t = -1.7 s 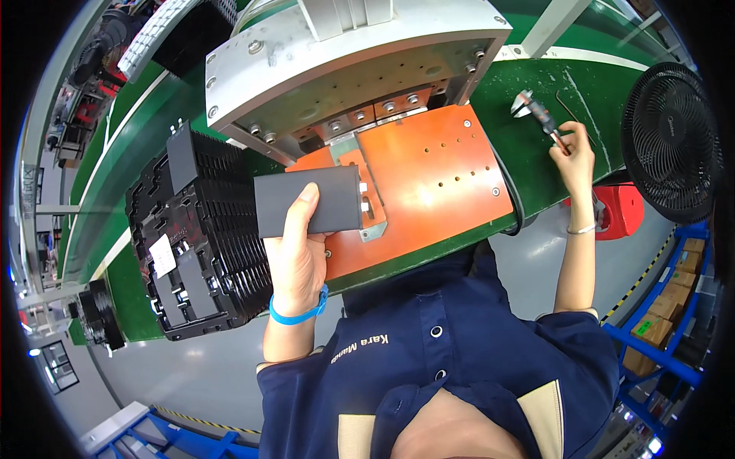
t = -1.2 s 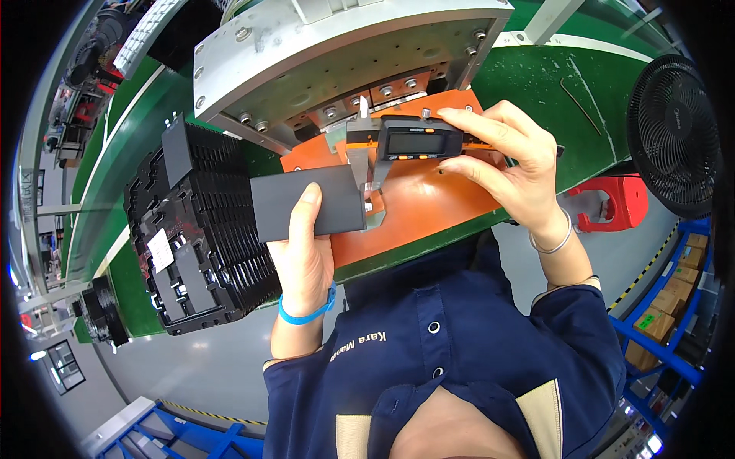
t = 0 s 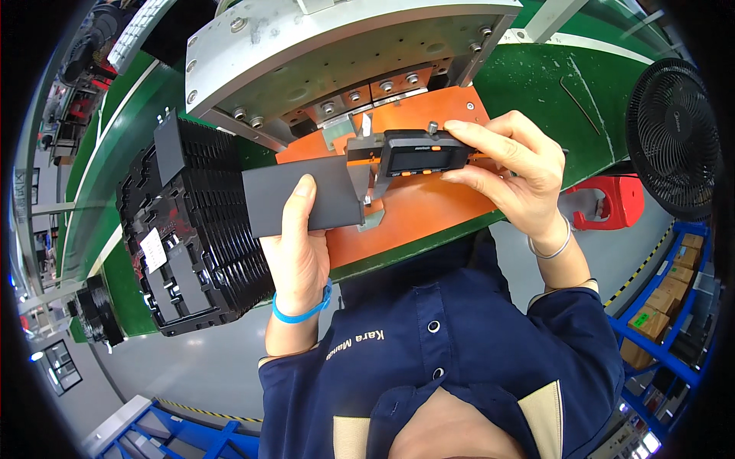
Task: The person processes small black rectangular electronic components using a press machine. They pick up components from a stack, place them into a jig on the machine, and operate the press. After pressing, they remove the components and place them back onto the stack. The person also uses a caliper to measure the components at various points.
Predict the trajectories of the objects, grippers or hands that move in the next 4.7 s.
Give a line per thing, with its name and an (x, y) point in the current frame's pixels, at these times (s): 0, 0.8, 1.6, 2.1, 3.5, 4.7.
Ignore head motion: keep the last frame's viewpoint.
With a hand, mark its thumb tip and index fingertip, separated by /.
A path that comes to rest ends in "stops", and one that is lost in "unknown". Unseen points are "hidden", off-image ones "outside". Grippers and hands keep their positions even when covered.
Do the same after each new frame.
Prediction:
digital caliper: (420, 153) (418, 153) (421, 133) (566, 116) (537, 120) (537, 120)
flat black rectangular battery cell: (302, 196) (302, 195) (305, 193) (159, 307) (133, 182) (137, 212)
flat black rectangular battery cell: (169, 149) (169, 149) (169, 149) (169, 149) (175, 153) (410, 183)
left hand: (288, 186)/(295, 166) (289, 187)/(291, 164) (292, 182)/(303, 164) (150, 271)/(136, 262) (143, 183)/(109, 166) (408, 257)/(398, 191)
right hand: (451, 176)/(451, 121) (447, 173)/(446, 120) (446, 157)/(446, 103) (572, 150)/(575, 116) (181, 148)/(156, 141) (449, 180)/(419, 161)

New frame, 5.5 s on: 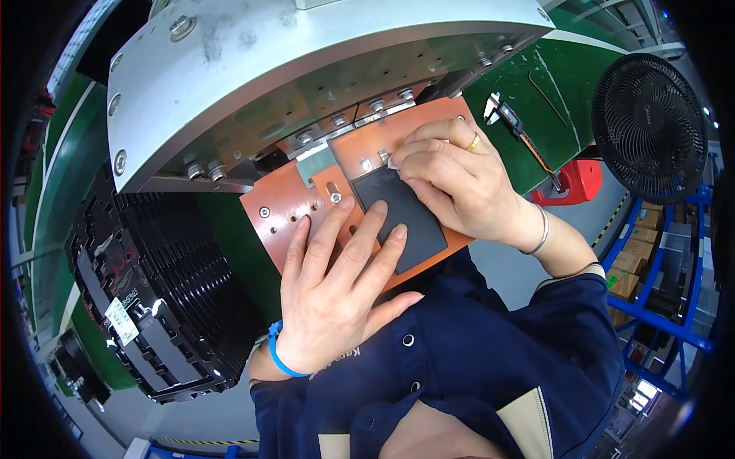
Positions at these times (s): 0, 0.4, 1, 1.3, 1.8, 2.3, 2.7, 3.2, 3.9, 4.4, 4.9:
flat black rectangular battery cell: (400, 218) (399, 221) (400, 221) (393, 217) (375, 180) (378, 183) (379, 187) (373, 180) (397, 188) (71, 275) (111, 248)
left hand: (410, 297)/(395, 236) (411, 299)/(393, 236) (411, 298)/(391, 237) (412, 298)/(388, 235) (406, 289)/(370, 203) (425, 297)/(383, 208) (425, 294)/(382, 210) (413, 282)/(380, 204) (364, 249)/(324, 197) (72, 272)/(61, 250) (90, 278)/(74, 264)
right hand: (410, 179)/(402, 169) (409, 176)/(386, 160) (406, 188)/(372, 178) (423, 201)/(408, 166) (415, 235)/(403, 193) (417, 237)/(404, 198) (418, 238)/(406, 200) (413, 231)/(403, 197) (426, 202)/(438, 172) (390, 296)/(377, 275) (296, 334)/(292, 317)

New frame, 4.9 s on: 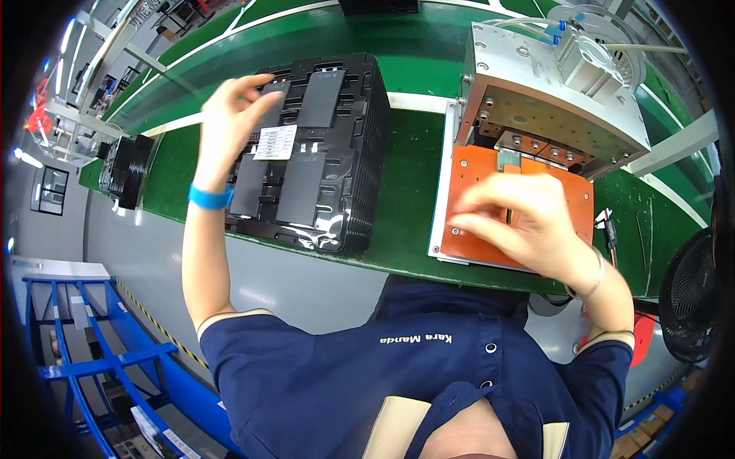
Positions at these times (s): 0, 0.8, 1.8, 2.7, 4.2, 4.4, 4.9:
flat black rectangular battery cell: (301, 189) (298, 197) (545, 218) (528, 231) (525, 227) (526, 226) (527, 201)
flat black rectangular battery cell: (247, 186) (248, 178) (348, 94) (376, 91) stops
left hand: (277, 99)/(269, 81) (256, 184)/(227, 194) (334, 92)/(315, 83) (502, 297)/(522, 247) (498, 305)/(512, 234) (499, 305)/(508, 226) (501, 296)/(510, 216)
right hand: (457, 225)/(463, 213) (302, 183)/(296, 177) (559, 233)/(552, 208) (538, 214)/(537, 196) (519, 277)/(533, 241) (518, 279)/(531, 236) (527, 251)/(537, 218)

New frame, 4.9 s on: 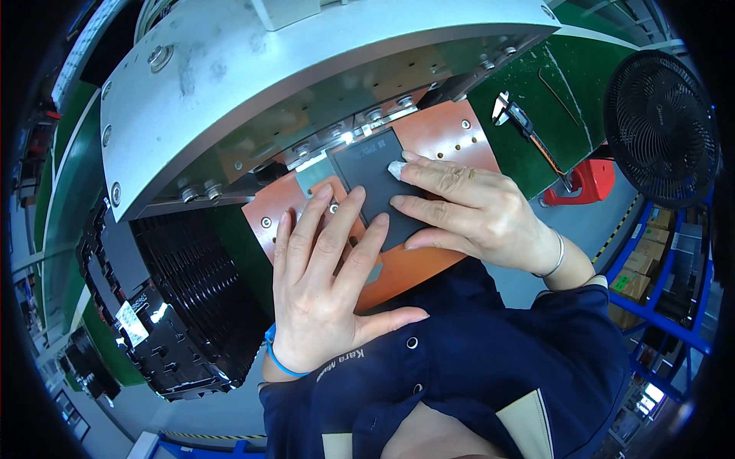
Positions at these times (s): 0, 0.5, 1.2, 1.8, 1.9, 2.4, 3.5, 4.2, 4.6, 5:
digital caliper: (519, 119) (519, 119) (519, 119) (519, 119) (519, 119) (519, 119) (519, 119) (511, 111) (538, 111) (418, 166)
flat black rectangular battery cell: (380, 190) (379, 189) (389, 204) (384, 193) (383, 191) (383, 186) (413, 324) (286, 249) (283, 257) (287, 259)
right hand: (418, 248)/(407, 203) (418, 245)/(406, 199) (420, 248)/(409, 206) (419, 243)/(408, 204) (419, 243)/(408, 204) (428, 255)/(399, 196) (454, 310)/(446, 315) (527, 140)/(532, 126) (554, 146)/(565, 121) (458, 200)/(465, 145)

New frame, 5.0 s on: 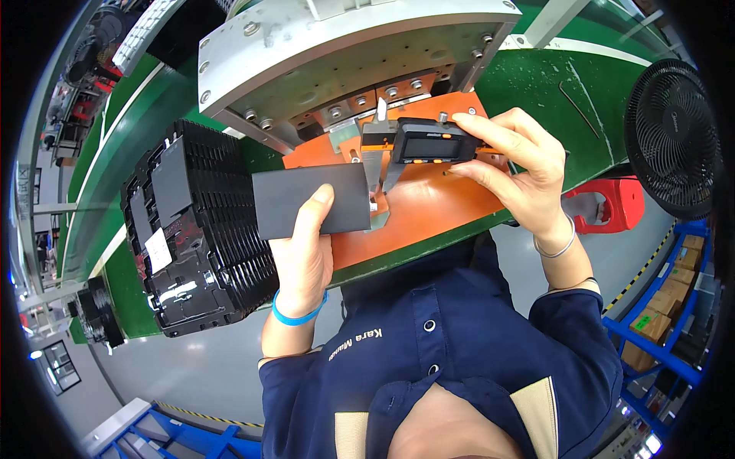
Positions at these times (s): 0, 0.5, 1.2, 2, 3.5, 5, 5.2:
digital caliper: (431, 142) (423, 142) (426, 159) (440, 156) hidden (539, 126) (539, 126)
flat black rectangular battery cell: (311, 201) (311, 199) (311, 198) (302, 204) (158, 299) (168, 290) (168, 290)
flat black rectangular battery cell: (171, 180) (171, 180) (171, 180) (171, 180) (175, 184) (409, 183) (409, 179)
left hand: (306, 193)/(310, 175) (309, 193)/(318, 173) (304, 191)/(309, 171) (305, 204)/(301, 187) (174, 308)/(166, 285) (421, 275)/(418, 211) (422, 276)/(419, 213)
right hand: (460, 169)/(459, 115) (447, 166)/(446, 113) (453, 181)/(450, 128) (468, 179)/(467, 128) (189, 172)/(166, 173) (413, 151)/(399, 133) (414, 149)/(405, 129)

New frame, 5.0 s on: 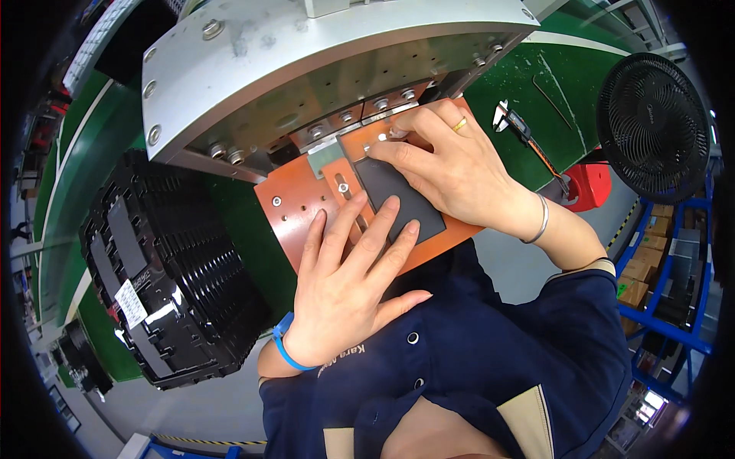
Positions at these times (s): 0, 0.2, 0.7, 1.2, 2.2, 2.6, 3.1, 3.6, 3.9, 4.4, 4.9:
flat black rectangular battery cell: (400, 201) (400, 198) (398, 203) (400, 202) (384, 176) (385, 177) (385, 180) (384, 178) (385, 174) (406, 174) (366, 265)
left hand: (417, 293)/(409, 229) (418, 295)/(411, 232) (419, 296)/(409, 233) (420, 296)/(410, 233) (408, 285)/(376, 202) (424, 291)/(388, 209) (421, 290)/(384, 214) (415, 281)/(387, 211) (415, 277)/(384, 205) (361, 260)/(374, 239) (318, 243)/(343, 220)
right hand: (400, 165)/(385, 146) (403, 163)/(394, 142) (409, 165)/(389, 149) (406, 167)/(378, 150) (417, 227)/(407, 188) (418, 231)/(410, 190) (420, 235)/(407, 193) (418, 229)/(408, 191) (439, 227)/(408, 159) (436, 174)/(433, 128) (459, 231)/(457, 202)

